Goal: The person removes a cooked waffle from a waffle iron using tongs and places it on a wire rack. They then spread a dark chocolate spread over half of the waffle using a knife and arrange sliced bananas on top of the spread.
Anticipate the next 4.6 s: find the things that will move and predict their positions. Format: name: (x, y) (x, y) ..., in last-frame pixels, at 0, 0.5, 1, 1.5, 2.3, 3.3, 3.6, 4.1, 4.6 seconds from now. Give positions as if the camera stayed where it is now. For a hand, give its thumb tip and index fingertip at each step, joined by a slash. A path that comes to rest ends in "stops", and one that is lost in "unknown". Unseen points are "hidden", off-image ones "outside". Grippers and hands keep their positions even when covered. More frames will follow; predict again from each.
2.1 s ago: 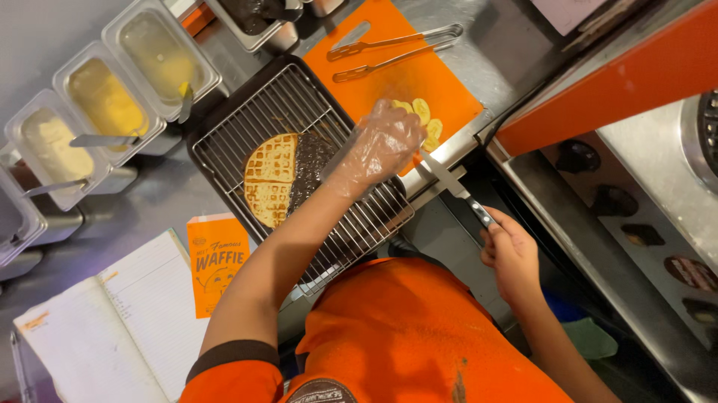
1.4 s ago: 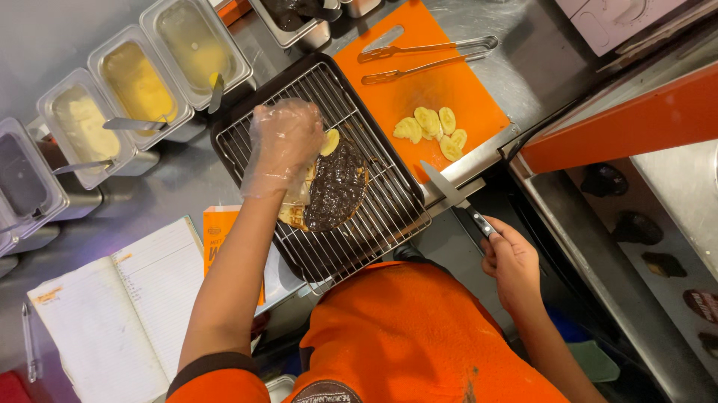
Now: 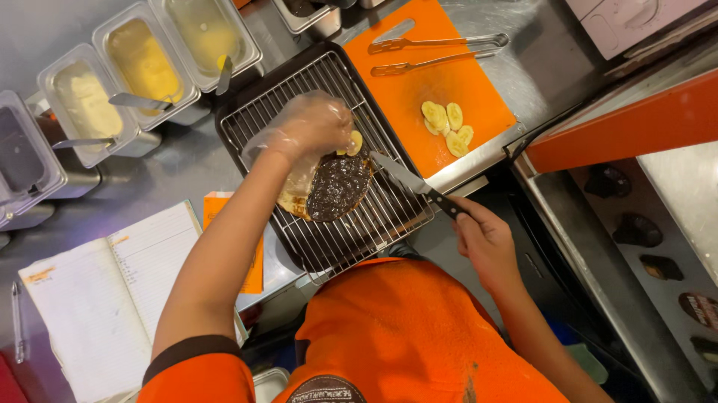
black-handled knife: (420, 186) (397, 172) (396, 172) (388, 185) (389, 185) (411, 191) (417, 203) (408, 187) (475, 212)
small bunch of banana slices: (351, 143) (328, 125) (315, 140) (327, 157) (320, 132) (342, 147) (355, 155) stops
left hand: (349, 142)/(346, 134) (337, 116)/(325, 120) (322, 126)/(325, 140) (325, 158)/(316, 148) (328, 124)/(329, 137) (351, 134)/(353, 137) (355, 155)/(359, 147) (372, 140)/(366, 140) (382, 128)/(377, 134)
right hand: (461, 218)/(449, 202) (430, 195)/(425, 179) (430, 194)/(426, 177) (425, 206)/(417, 189) (423, 205)/(416, 187) (447, 213)/(441, 195) (456, 228)/(445, 210) (441, 210)/(436, 192) (502, 245)/(495, 229)

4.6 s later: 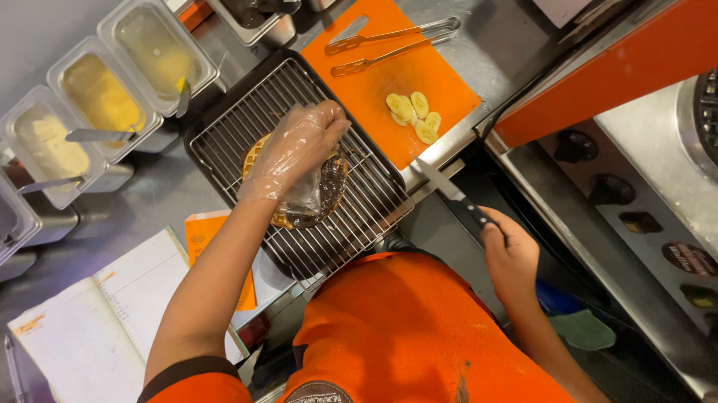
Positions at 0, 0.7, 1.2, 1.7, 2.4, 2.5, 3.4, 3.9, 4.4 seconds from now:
black-handled knife: (454, 194) (476, 179) (449, 181) (452, 179) (473, 161) (471, 158) (402, 189) (385, 186) (431, 168)
banana slice: (432, 121) (437, 117) (292, 137) (295, 171) (300, 175) stops
banana slice: (425, 132) (425, 132) (425, 132) (425, 132) (439, 116) (438, 116) (332, 170) stops
left hand: (346, 121)/(343, 128) (427, 131)/(430, 125) (298, 140)/(300, 140) (293, 157)/(284, 163) (436, 120)/(429, 114) (438, 124)/(436, 109) (325, 160)/(329, 157) (315, 147)/(316, 147) (315, 149)/(312, 151)
right hand: (485, 223)/(476, 208) (505, 214)/(496, 199) (483, 214)/(471, 198) (486, 213)/(475, 197) (499, 194)/(491, 180) (496, 189)/(489, 174) (446, 210)/(434, 194) (424, 203)/(414, 184) (464, 196)/(452, 182)

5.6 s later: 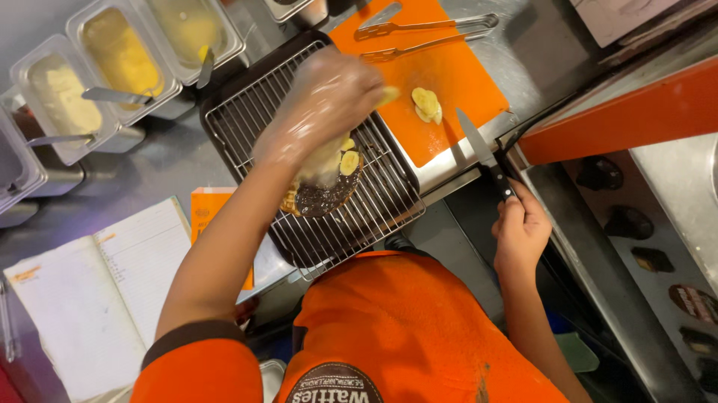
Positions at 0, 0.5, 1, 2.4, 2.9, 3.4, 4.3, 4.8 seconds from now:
black-handled knife: (486, 158) (459, 164) (462, 164) (397, 207) (386, 204) (383, 205) (365, 214) (373, 215)
banana slice: (387, 95) (310, 184) hidden hidden hidden hidden hidden hidden
small stack of banana slices: (424, 100) (424, 100) (424, 100) (330, 180) (310, 183) (312, 180) (316, 190) (312, 199)
left hand: (387, 98)/(369, 105) (302, 183)/(304, 182) (403, 114)/(411, 112) (328, 175)/(324, 177) (315, 191)/(316, 187) (325, 187)/(311, 180) (321, 186)/(310, 189) (314, 194)/(311, 186)
right hand: (511, 198)/(504, 179) (487, 200)/(478, 182) (489, 202)/(480, 185) (437, 228)/(426, 212) (425, 224)/(415, 203) (424, 225)/(414, 205) (403, 228)/(393, 210) (414, 229)/(401, 213)

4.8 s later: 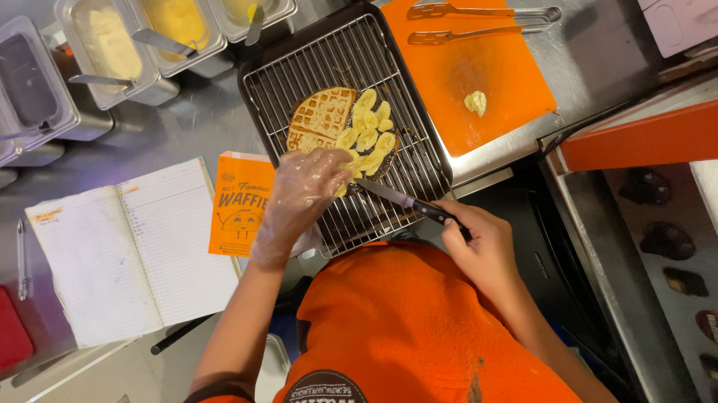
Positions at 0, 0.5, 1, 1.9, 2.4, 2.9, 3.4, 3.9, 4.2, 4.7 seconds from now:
black-handled knife: (406, 201) (398, 206) (396, 197) (513, 180) (506, 150) (480, 139) (438, 157) (422, 145) (424, 143) (419, 139)
small stack of banana slices: (346, 177) (357, 165) (343, 181) stops
banana slice: (476, 103) (476, 103) (476, 103) (476, 103) (482, 107) (440, 99) (382, 107) (382, 102) (384, 100) (381, 106)
left hand: (349, 172)/(347, 163) (363, 172)/(354, 148) (326, 158)/(329, 154) (364, 148)/(377, 141) (475, 109)/(487, 98) (437, 91)/(434, 90) (377, 99)/(382, 95) (376, 88)/(378, 87) (376, 85)/(379, 80) (368, 83)/(370, 84)
right hand: (448, 221)/(436, 202) (439, 223)/(428, 205) (435, 218)/(425, 199) (537, 217)/(528, 201) (530, 188)/(521, 171) (513, 183)/(500, 163) (473, 189)/(462, 173) (454, 171)/(447, 155) (456, 168)/(451, 152) (452, 165)/(447, 148)

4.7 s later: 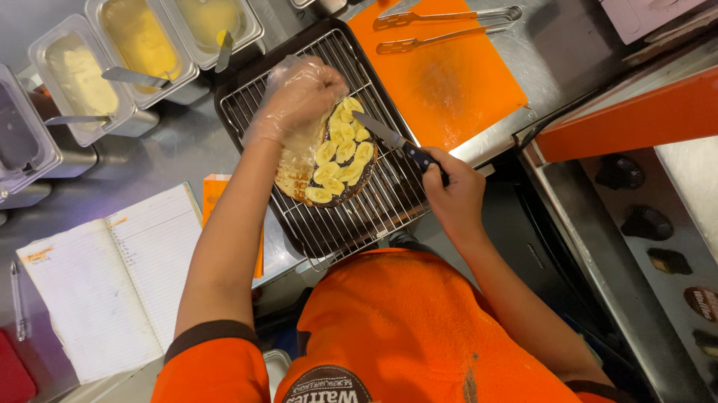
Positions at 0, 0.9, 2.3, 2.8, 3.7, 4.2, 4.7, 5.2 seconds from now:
black-handled knife: (397, 141) (392, 143) (399, 144) (406, 159) (424, 184) (404, 191) (409, 188) (418, 187)
left hand: (343, 92)/(346, 92) (340, 95)/(332, 98) (326, 114)/(324, 113) (332, 143)/(330, 144) (341, 164)/(338, 160) (327, 157)/(323, 154) (336, 162)/(330, 167) (340, 171)/(338, 171)
right hand: (432, 164)/(425, 148) (427, 166)/(422, 147) (433, 167)/(429, 148) (442, 183)/(436, 163) (462, 213)/(454, 193) (444, 213)/(435, 193) (448, 211)/(439, 191) (458, 211)/(448, 190)

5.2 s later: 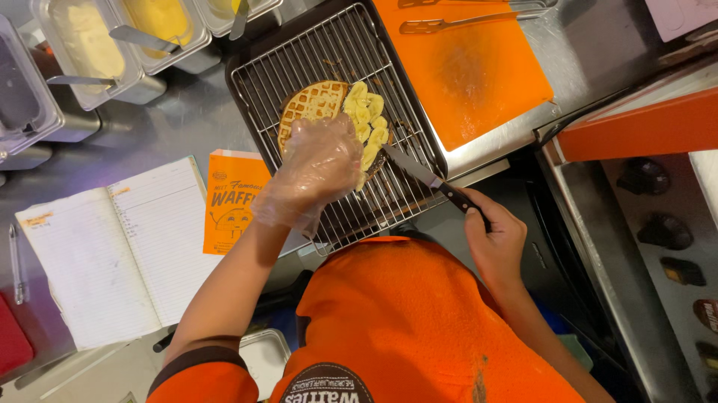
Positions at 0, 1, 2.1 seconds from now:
black-handled knife: (433, 181) (409, 198) (461, 107)
round waffle: (332, 135) (332, 138) (348, 150)
left hand: (353, 160)/(350, 159) (299, 130)/(272, 113) (342, 146)/(343, 104)
right hand: (473, 209)/(464, 187) (453, 221)/(443, 199) (487, 141)/(490, 125)

